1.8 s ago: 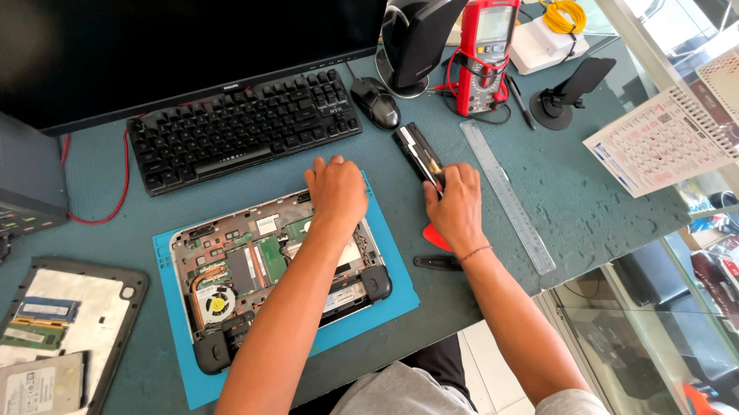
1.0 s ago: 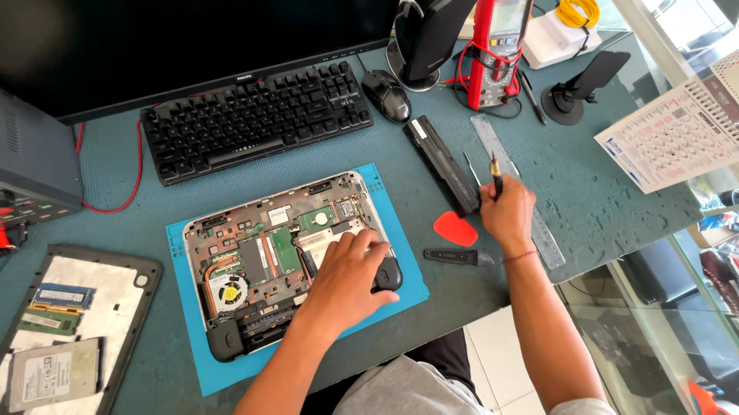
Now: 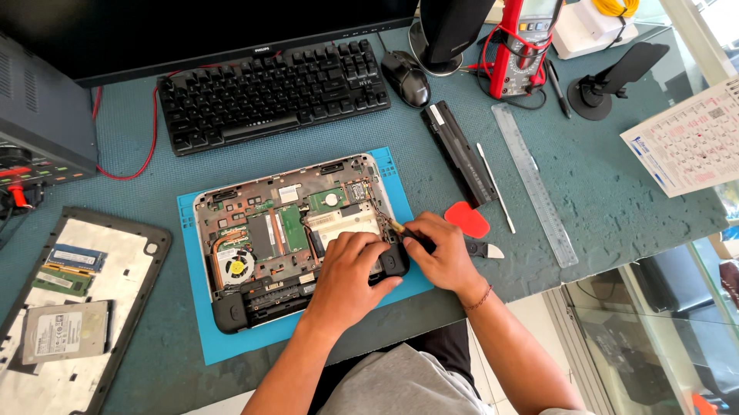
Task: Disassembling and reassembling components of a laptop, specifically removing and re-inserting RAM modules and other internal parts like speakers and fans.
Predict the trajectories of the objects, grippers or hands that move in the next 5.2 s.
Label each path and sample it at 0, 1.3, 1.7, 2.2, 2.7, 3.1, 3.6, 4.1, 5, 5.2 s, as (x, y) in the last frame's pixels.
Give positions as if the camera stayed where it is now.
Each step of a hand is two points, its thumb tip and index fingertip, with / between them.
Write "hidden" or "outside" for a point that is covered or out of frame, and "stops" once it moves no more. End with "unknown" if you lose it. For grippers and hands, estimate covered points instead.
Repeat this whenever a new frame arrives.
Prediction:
black plastic hinge cover: (394, 259) (392, 242) (397, 194) (413, 163) stops
left hand: (396, 277)/(387, 247) (395, 252)/(386, 228) (382, 230)/(374, 210) (333, 270)/(333, 266) (248, 284)/(243, 272) (188, 333)/(232, 273) (155, 343)/(220, 276) (145, 340)/(215, 281) (149, 322)/(216, 282) (156, 323)/(216, 284)
right hand: (408, 236)/(403, 236) (394, 234)/(389, 226) (400, 197)/(404, 185) (418, 165)/(426, 161) (411, 176)/(417, 180) (410, 181)/(414, 185) (406, 190)/(420, 199) (401, 193)/(414, 201) (406, 197)/(416, 203) (408, 195)/(417, 204)

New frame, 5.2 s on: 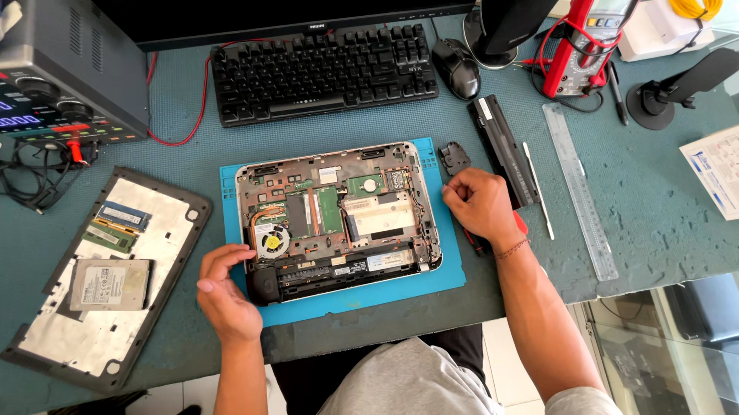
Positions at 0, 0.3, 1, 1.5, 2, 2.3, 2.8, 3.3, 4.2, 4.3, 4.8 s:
black precision screwdriver with brass collar: (472, 240) (472, 240) (472, 240) (472, 240) (472, 240) (472, 240) (472, 240) (439, 191) (220, 279) (182, 305) (99, 333)
left hand: (198, 286)/(252, 256) (201, 285)/(252, 256) (205, 283)/(259, 266) (202, 276)/(254, 262) (215, 263)/(252, 253) (221, 261)/(254, 255) (217, 260)/(252, 253) (245, 255)/(255, 258) (237, 288)/(233, 261) (241, 290)/(225, 257) (246, 288)/(255, 273)
right hand: (447, 188)/(456, 198) (454, 188)/(455, 198) (452, 180)/(454, 193) (445, 184)/(449, 192) (443, 186)/(449, 192) (456, 175)/(455, 184) (447, 185)/(444, 177) (441, 188)/(438, 177) (308, 238)/(275, 227) (281, 258)/(244, 250) (222, 273)/(203, 259)

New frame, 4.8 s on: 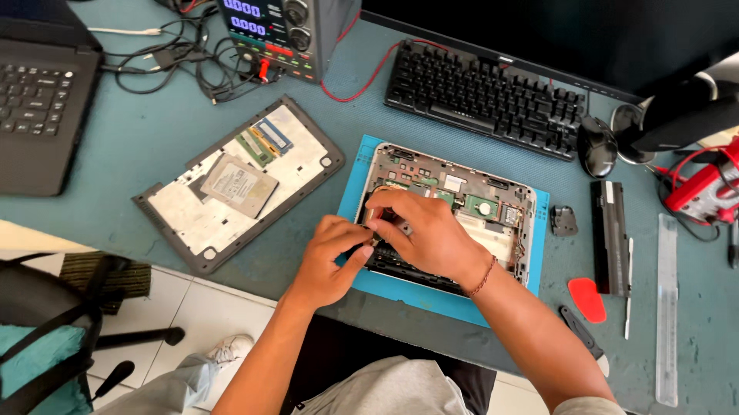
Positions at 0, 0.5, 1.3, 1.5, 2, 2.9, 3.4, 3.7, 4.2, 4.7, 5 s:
left hand: (367, 245)/(379, 235) (363, 243)/(377, 244) (361, 246)/(378, 252) (353, 244)/(370, 243) (356, 253)/(361, 257) (367, 258)/(366, 251) (362, 258)/(370, 241) (360, 259)/(366, 249) (366, 261)/(369, 242) (367, 263)/(367, 253) (366, 261)/(362, 257)
right hand: (372, 222)/(367, 203) (366, 233)/(359, 220) (370, 244)/(364, 252) (368, 249)/(375, 247) (383, 242)/(386, 250) (386, 245)/(374, 258) (368, 259)/(355, 257) (370, 249)/(352, 248) (363, 249)/(363, 234) (374, 246)/(357, 239) (368, 244)/(359, 238)

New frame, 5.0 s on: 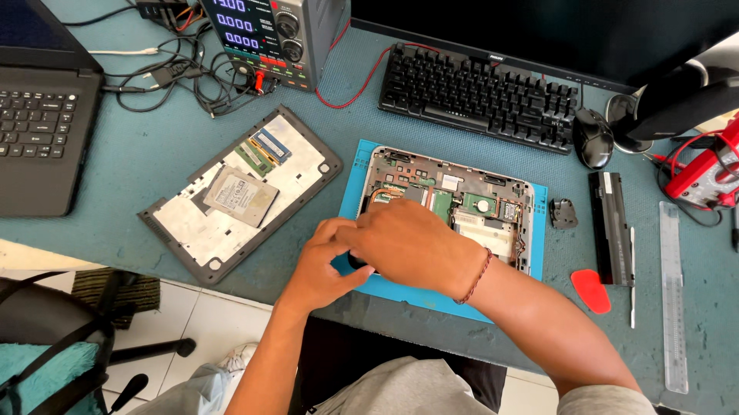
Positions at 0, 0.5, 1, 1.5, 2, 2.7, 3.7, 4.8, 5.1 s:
black precision screwdriver with brass collar: hidden hidden hidden hidden (415, 232) (514, 252) (578, 215) hidden hidden
left hand: (366, 265)/(362, 261) (367, 267)/(367, 254) (367, 266)/(367, 252) (368, 265)/(367, 250) (368, 242)/(374, 237) (483, 253)/(489, 254) (492, 266)/(493, 242) (368, 274)/(365, 236) (364, 276)/(363, 238)
right hand: (366, 248)/(358, 242) (375, 259)/(352, 249) (359, 246)/(354, 231) (363, 241)/(355, 229) (426, 223)/(421, 221) (484, 254)/(479, 260) (554, 212)/(573, 230) (378, 265)/(374, 243) (372, 274)/(371, 240)

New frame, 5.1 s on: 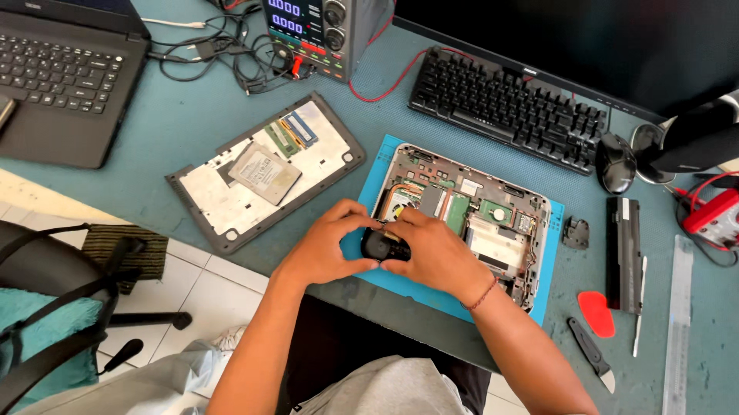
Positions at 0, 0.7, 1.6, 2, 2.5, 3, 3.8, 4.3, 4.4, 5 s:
black precision screwdriver with brass collar: hidden hidden (447, 239) (504, 248) (620, 256) (615, 263) (570, 283) (580, 320) stops
black plastic hinge cover: (379, 244) (384, 242) (410, 242) (469, 250) (577, 255) (574, 259) (583, 256) stops
left hand: (376, 263)/(380, 227) (373, 262)/(376, 225) (415, 235)/(417, 233) (465, 248)/(456, 248) (415, 217)/(411, 214) (501, 279)/(497, 269) (385, 205)/(381, 191) (387, 199)/(388, 188) (392, 200)/(390, 187) (390, 210)/(385, 189)
right hand: (385, 263)/(388, 230) (383, 260)/(386, 227) (435, 245)/(428, 249) (480, 251)/(484, 251) (595, 257)/(595, 258) (592, 258)/(593, 264) (555, 286)/(562, 273) (580, 270)/(587, 266) (564, 260)/(572, 252) (567, 253)/(568, 247)

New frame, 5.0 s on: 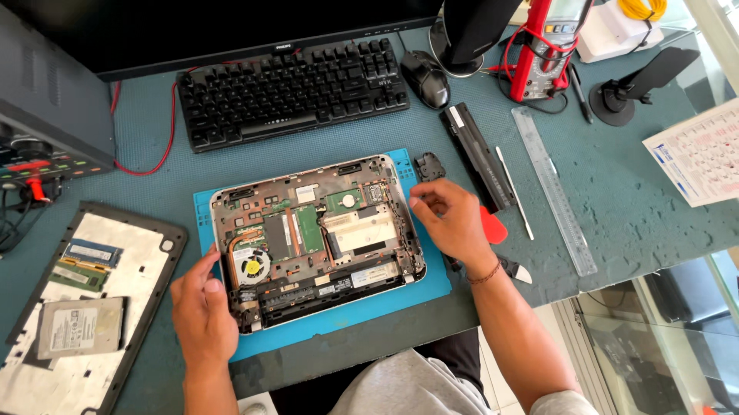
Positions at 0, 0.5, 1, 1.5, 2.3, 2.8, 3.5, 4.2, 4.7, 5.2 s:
left hand: (214, 287)/(214, 255) (215, 281)/(219, 256) (217, 280)/(219, 255) (219, 279)/(220, 256) (222, 282)/(219, 256) (261, 258)/(246, 239) (388, 214)/(367, 169) (399, 236)/(378, 199) (393, 234)/(376, 200) (340, 206)/(347, 176)
right hand: (413, 200)/(412, 193) (399, 211)/(401, 206) (395, 213)/(400, 205) (395, 221)/(397, 211) (401, 214)/(396, 210) (402, 214)/(398, 209) (397, 214)/(399, 207) (399, 212)/(401, 206) (400, 212)/(401, 208) (412, 202)/(409, 200)

